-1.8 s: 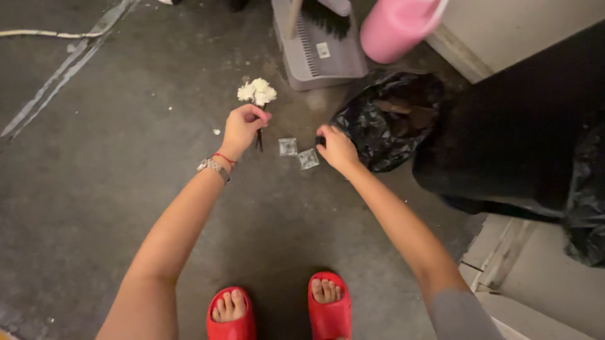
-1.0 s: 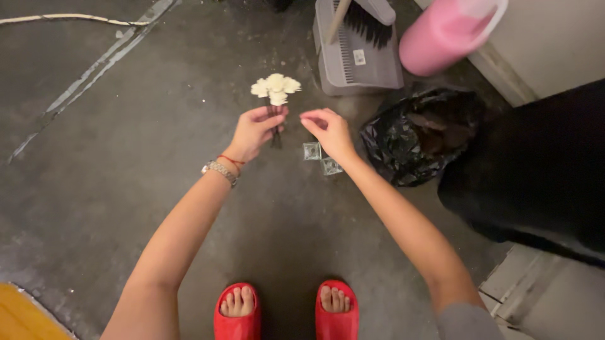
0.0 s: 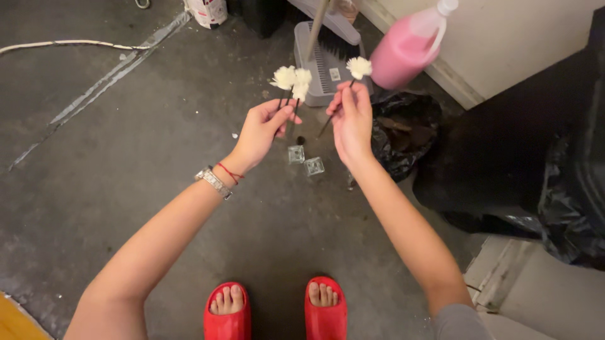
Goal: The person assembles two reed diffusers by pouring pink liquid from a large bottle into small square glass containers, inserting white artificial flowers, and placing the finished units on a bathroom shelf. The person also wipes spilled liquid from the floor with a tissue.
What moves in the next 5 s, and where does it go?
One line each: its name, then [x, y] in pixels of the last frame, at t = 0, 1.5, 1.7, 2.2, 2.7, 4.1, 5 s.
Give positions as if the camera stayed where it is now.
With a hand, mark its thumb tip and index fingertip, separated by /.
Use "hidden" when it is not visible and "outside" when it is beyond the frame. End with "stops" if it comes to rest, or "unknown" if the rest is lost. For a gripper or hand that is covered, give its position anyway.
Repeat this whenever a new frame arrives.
bunch of white artificial flowers on black stems: [295, 87] [299, 88] [296, 84] [310, 106] [331, 89] [325, 92] [323, 85]
left hand: [291, 107]/[301, 104] [247, 90]/[257, 103] [262, 90]/[268, 99] [293, 98]/[297, 107] [299, 109]/[310, 117] [300, 106]/[309, 117] [309, 90]/[318, 97]
right hand: [346, 89]/[342, 91] [305, 103]/[308, 98] [293, 106]/[298, 105] [309, 134]/[312, 112] [366, 86]/[359, 79] [346, 88]/[343, 77] [313, 129]/[332, 90]

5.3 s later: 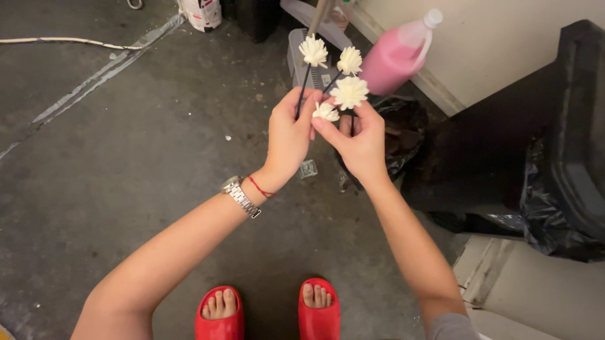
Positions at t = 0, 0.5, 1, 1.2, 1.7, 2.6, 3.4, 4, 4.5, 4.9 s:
bunch of white artificial flowers on black stems: [332, 85] [309, 66] [328, 75] [334, 70] [342, 73] [377, 65] outside hidden hidden hidden
left hand: [318, 93]/[324, 100] [295, 87]/[307, 102] [308, 94]/[309, 93] [307, 94]/[309, 97] [333, 104]/[330, 95] [362, 119]/[362, 71] outside [2, 127]/outside [344, 81]/[336, 74] [282, 94]/[280, 88]
right hand: [318, 121]/[329, 101] [372, 100]/[362, 97] [319, 116]/[314, 111] [336, 90]/[329, 85] [342, 92]/[331, 84] [355, 97]/[358, 78] outside [0, 164]/outside [425, 34]/[449, 38] [422, 32]/[415, 47]

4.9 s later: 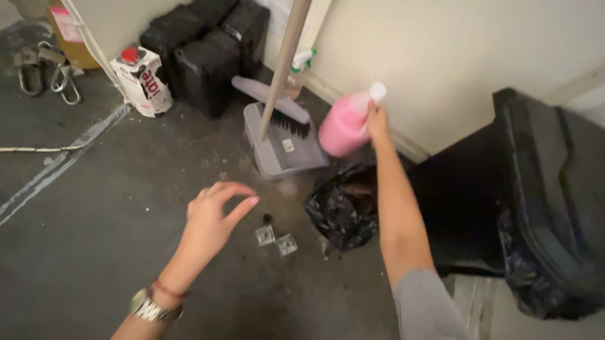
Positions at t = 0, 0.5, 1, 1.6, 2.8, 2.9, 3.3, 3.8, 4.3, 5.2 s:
large plastic bottle of pink liquid: [349, 125] [338, 129] [299, 261] [327, 314] [327, 305] [327, 310] [324, 304] [323, 308] [331, 294] [346, 284]
white round bottle cap: [378, 91] [363, 88] [317, 220] [345, 315] [366, 302] [361, 293] [352, 300] [303, 286] [268, 275] [273, 285]
left hand: [253, 202]/[249, 193] [217, 205]/[214, 194] [306, 242]/[327, 208] [331, 305]/[343, 288] [351, 302]/[359, 283] [355, 298]/[349, 272] [340, 299]/[362, 293] [350, 307]/[367, 296] [275, 281]/[266, 259] [286, 250]/[285, 229]
right hand: [373, 95]/[369, 108] [363, 103]/[360, 109] [328, 226]/[324, 204] [340, 294]/[346, 294] [342, 291]/[342, 285] [341, 289]/[341, 279] [339, 286]/[339, 268] [339, 288]/[341, 273] [344, 287]/[350, 288] [346, 279]/[358, 279]

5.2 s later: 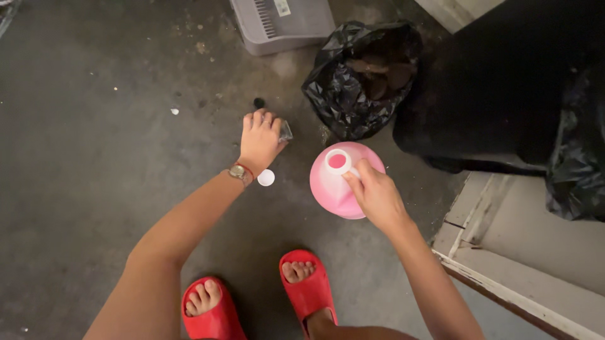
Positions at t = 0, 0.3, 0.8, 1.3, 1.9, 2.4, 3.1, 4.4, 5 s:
large plastic bottle of pink liquid: [345, 179] [344, 181] [358, 205] outside outside outside outside outside outside
small square glass bottle: [282, 131] [285, 143] [278, 182] [498, 279] hidden hidden hidden hidden hidden
left hand: [284, 142]/[282, 118] [292, 157]/[293, 129] [294, 193]/[290, 150] [462, 257]/[481, 188] outside outside unknown
right hand: [345, 174]/[359, 174] [337, 176]/[351, 172] [367, 196]/[373, 179] outside unknown

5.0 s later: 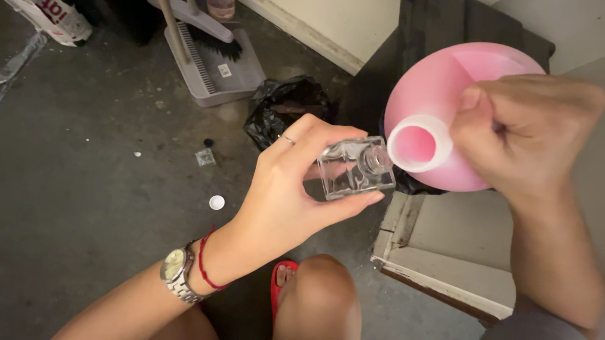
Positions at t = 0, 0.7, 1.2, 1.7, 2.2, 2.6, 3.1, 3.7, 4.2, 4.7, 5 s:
large plastic bottle of pink liquid: [454, 111] [451, 107] [460, 105] [458, 109] [454, 111] [451, 113] [448, 112] [443, 112] stops
small square glass bottle: [355, 167] [353, 164] [367, 153] [366, 169] [369, 174] [358, 183] [352, 181] [346, 180] stops
left hand: [374, 195]/[370, 134] [371, 192]/[359, 137] [388, 178]/[363, 127] [380, 196]/[380, 136] [390, 200]/[396, 125] [375, 208]/[395, 125] [370, 205]/[385, 134] [363, 205]/[379, 133] stops
right hand: [469, 92]/[493, 127] [471, 79]/[494, 117] [509, 57]/[512, 110] [494, 70]/[505, 116] [469, 87]/[496, 128] [450, 104]/[476, 127] [442, 108]/[470, 129] [438, 108]/[453, 125] [436, 106]/[453, 125] [435, 108]/[454, 124] [431, 108]/[459, 128]

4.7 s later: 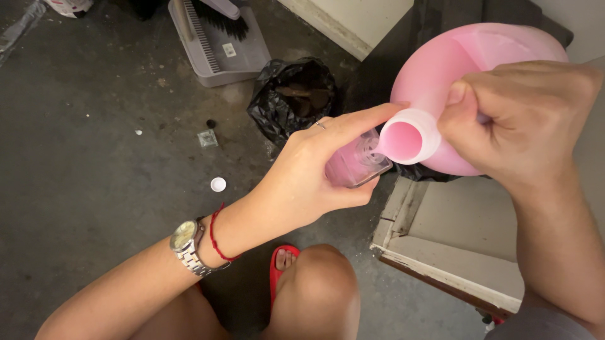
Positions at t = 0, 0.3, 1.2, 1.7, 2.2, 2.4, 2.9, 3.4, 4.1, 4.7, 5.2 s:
large plastic bottle of pink liquid: [462, 92] [461, 89] [458, 86] [458, 85] [459, 86] [458, 85] [485, 79] [459, 123] [310, 181] [307, 171] [307, 171]
small square glass bottle: [358, 160] [358, 158] [354, 156] [353, 155] [353, 156] [352, 155] [387, 116] [348, 99] [237, 143] [196, 131] [169, 119]
left hand: [373, 184]/[397, 110] [372, 184]/[394, 112] [370, 179]/[389, 110] [369, 179]/[388, 108] [368, 178]/[388, 109] [369, 177]/[391, 106] [404, 142]/[440, 54] [374, 129]/[348, 53] [251, 159]/[241, 129] [209, 144]/[198, 117] [183, 130]/[168, 103]
right hand: [455, 85]/[473, 104] [450, 85]/[477, 108] [452, 81]/[470, 103] [449, 80]/[468, 102] [453, 81]/[465, 98] [453, 80]/[467, 100] [508, 39]/[516, 72] outside/[572, 68] [341, 155]/[337, 172] [354, 146]/[360, 144] [223, 114]/[221, 111]

